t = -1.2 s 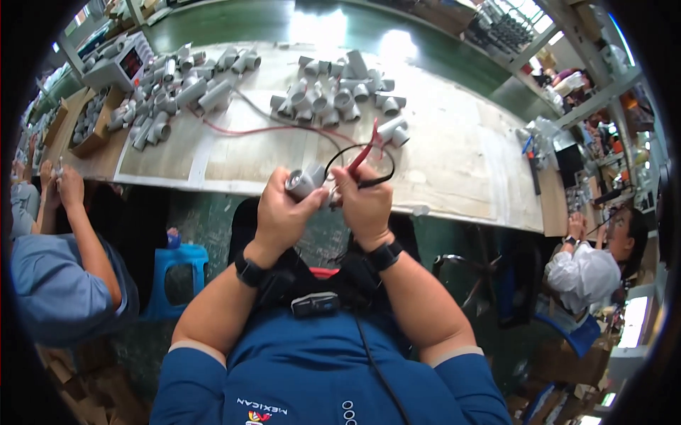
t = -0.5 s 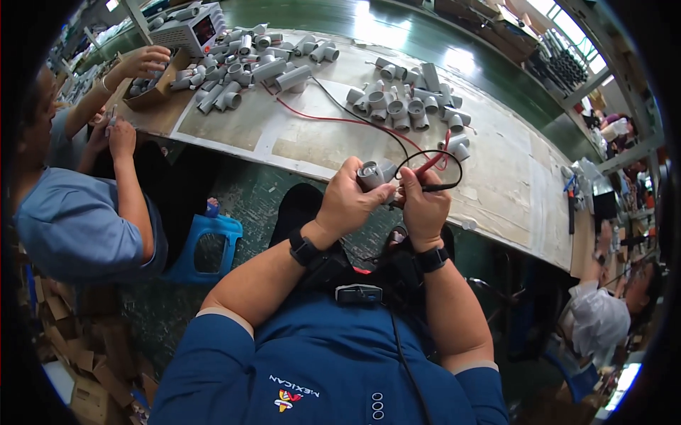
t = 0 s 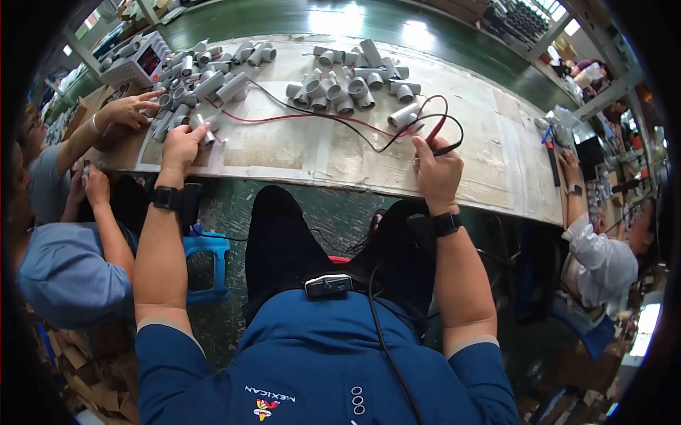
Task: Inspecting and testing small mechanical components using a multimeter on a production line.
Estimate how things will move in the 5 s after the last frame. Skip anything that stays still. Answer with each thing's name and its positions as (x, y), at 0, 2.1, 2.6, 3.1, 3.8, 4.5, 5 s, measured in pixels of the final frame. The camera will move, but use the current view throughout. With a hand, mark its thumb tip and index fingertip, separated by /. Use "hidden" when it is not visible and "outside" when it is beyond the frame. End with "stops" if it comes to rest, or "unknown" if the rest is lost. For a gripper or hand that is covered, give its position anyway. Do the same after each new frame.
red and black test probes: (434, 143) (358, 140) (355, 143) (358, 143) (364, 146) (464, 148) (450, 159)
gray T-shaped plastic component: (404, 118) (304, 160) (304, 158) (303, 160) (303, 159) (180, 146) (192, 129)
left hand: (205, 127)/(200, 128) (317, 173)/(307, 156) (319, 172)/(308, 154) (321, 172)/(309, 154) (322, 172)/(310, 154) (181, 138)/(177, 138) (349, 95)/(345, 81)
right hand: (418, 138)/(420, 147) (333, 138)/(336, 150) (333, 140)/(339, 151) (335, 141)/(339, 150) (343, 144)/(347, 154) (446, 133)/(442, 142) (432, 151)/(432, 161)

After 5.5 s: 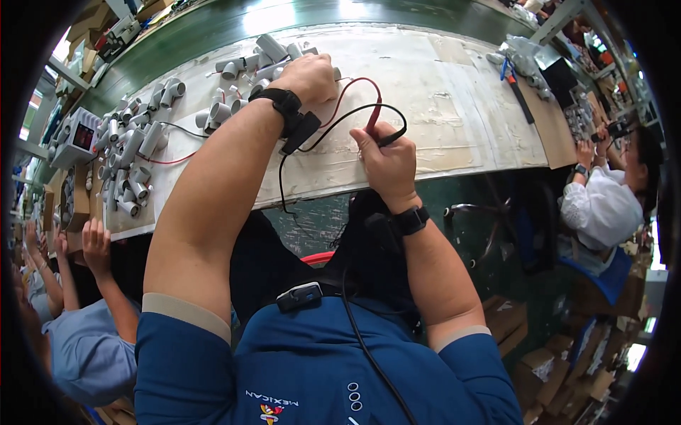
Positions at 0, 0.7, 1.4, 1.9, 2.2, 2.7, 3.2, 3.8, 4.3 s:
red and black test probes: (377, 131) (323, 133) (270, 153) (267, 151) (247, 158) (248, 153) (275, 148) (304, 140) (339, 132)
gray T-shaped plastic component: (333, 74) (242, 205) (245, 213) (243, 211) (228, 212) (225, 195) (231, 190) (193, 182) (156, 171)
left hand: (330, 83)/(324, 68) (231, 193)/(247, 187) (245, 203)/(248, 214) (239, 202)/(243, 215) (229, 205)/(233, 207) (224, 197)/(211, 178) (243, 198)/(223, 178) (196, 175)/(184, 167) (275, 95)/(252, 86)
right hand: (357, 130)/(364, 138) (298, 131)/(300, 144) (248, 161)/(255, 171) (245, 165)/(249, 167) (236, 173)/(245, 172) (237, 170)/(250, 167) (250, 164)/(259, 168) (276, 143)/(282, 150) (317, 133)/(323, 141)

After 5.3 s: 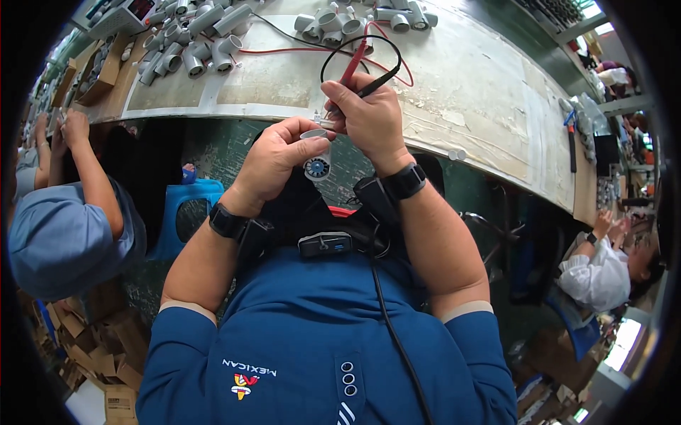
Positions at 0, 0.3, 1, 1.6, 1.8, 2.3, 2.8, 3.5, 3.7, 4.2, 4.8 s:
red and black test probes: (355, 83) (343, 83) (338, 86) (338, 89) (344, 90) (343, 90) (444, 96) (437, 101) (438, 101) (440, 100) (445, 103)
gray T-shaped plastic component: (316, 156) (312, 155) (310, 153) (311, 154) (315, 153) (316, 152) (193, 16) hidden hidden hidden hidden
left hand: (322, 140)/(326, 130) (316, 135)/(325, 126) (313, 133)/(322, 124) (313, 132)/(320, 125) (320, 133)/(326, 128) (319, 137)/(327, 130) (203, 21)/(197, 9) (359, 43)/(352, 22) (379, 43)/(370, 23) (394, 47)/(375, 23) (373, 67)/(355, 35)
right hand: (327, 84)/(329, 95) (315, 88)/(323, 97) (309, 94)/(323, 100) (312, 93)/(323, 100) (319, 95)/(328, 102) (317, 93)/(328, 103) (424, 82)/(418, 88) (421, 86)/(416, 92) (417, 87)/(413, 93) (420, 87)/(416, 93) (428, 88)/(420, 95)

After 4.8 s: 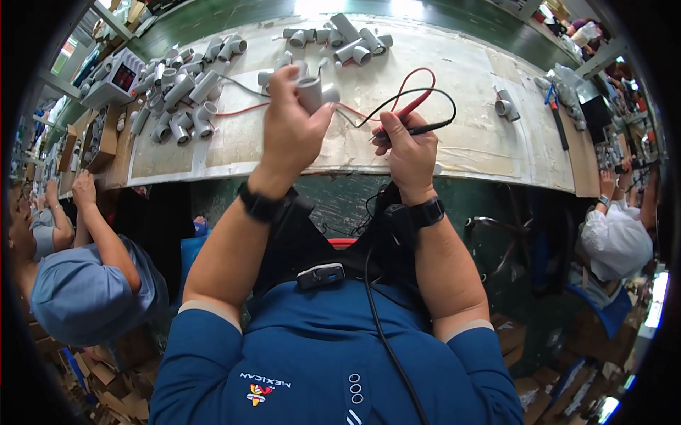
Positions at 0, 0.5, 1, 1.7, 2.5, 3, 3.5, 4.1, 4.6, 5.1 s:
red and black test probes: (406, 121) (329, 125) (316, 128) (293, 138) (294, 127) (293, 124) (393, 104) (379, 119) (346, 112) (357, 109)
gray T-shaped plastic component: (313, 92) (294, 191) (294, 192) (279, 194) (280, 181) (279, 180) (239, 164) (139, 121) hidden hidden
gray T-shaped plastic component: hidden hidden hidden hidden hidden hidden hidden hidden (277, 73) (271, 115)
left hand: (329, 106)/(306, 81) (302, 195)/(293, 166) (301, 196)/(294, 167) (289, 198)/(287, 170) (284, 188)/(283, 159) (287, 187)/(285, 158) (253, 171)/(234, 149) (148, 123)/(136, 126) (290, 76)/(283, 64) (249, 118)/(262, 99)
right hand: (386, 112)/(382, 120) (306, 127)/(309, 136) (294, 134)/(300, 140) (279, 147)/(292, 148) (276, 140)/(292, 140) (278, 138)/(293, 135) (382, 95)/(372, 104) (358, 119)/(367, 125) (342, 118)/(349, 115) (345, 114)/(354, 115)

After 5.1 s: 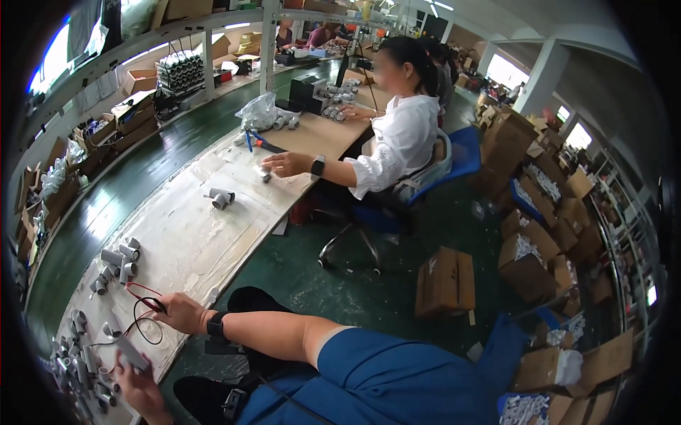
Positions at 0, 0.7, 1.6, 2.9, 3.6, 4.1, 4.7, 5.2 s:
red and black test probes: (156, 306) (153, 315) (148, 344) (139, 359) (174, 279) (171, 292) (154, 303) (160, 294)
gray T-shaped plastic component: (130, 352) (185, 377) (189, 380) (184, 393) (167, 408) outside hidden hidden
gray T-shaped plastic component: hidden (110, 329) (110, 329) (110, 329) (110, 329) (110, 329) (127, 353) (144, 373)
left hand: (123, 363)/(118, 347) (169, 373)/(175, 369) (171, 374)/(177, 367) (161, 377)/(169, 372) (146, 404)/(146, 394) unknown
right hand: (154, 316)/(159, 310) (148, 336)/(155, 337) (147, 359)/(152, 357) (147, 375)/(150, 366) (163, 298)/(165, 301) (164, 303)/(168, 303) (156, 314)/(160, 310) (156, 312)/(160, 306)

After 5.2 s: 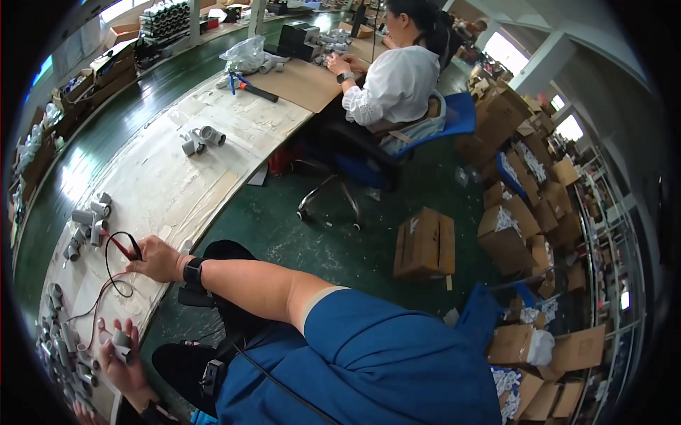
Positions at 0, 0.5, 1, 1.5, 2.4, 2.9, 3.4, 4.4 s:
red and black test probes: (132, 252) (149, 245) (122, 300) (122, 314) (117, 322) (115, 320) (117, 317) (121, 331)
gray T-shaped plastic component: (120, 344) (128, 345) (151, 355) (155, 358) (156, 358) (159, 354) (156, 358) (150, 367)
left hand: (104, 341)/(99, 321) (112, 344)/(112, 329) (137, 356)/(140, 340) (142, 359)/(145, 341) (142, 358)/(144, 340) (143, 355)/(144, 335) (143, 356)/(144, 340) (138, 364)/(141, 350)
right hand: (129, 273)/(133, 265) (139, 260)/(146, 265) (118, 316)/(124, 317) (123, 332)/(127, 329) (121, 341)/(126, 334) (119, 336)/(126, 329) (120, 333)/(126, 328) (127, 347)/(127, 337)

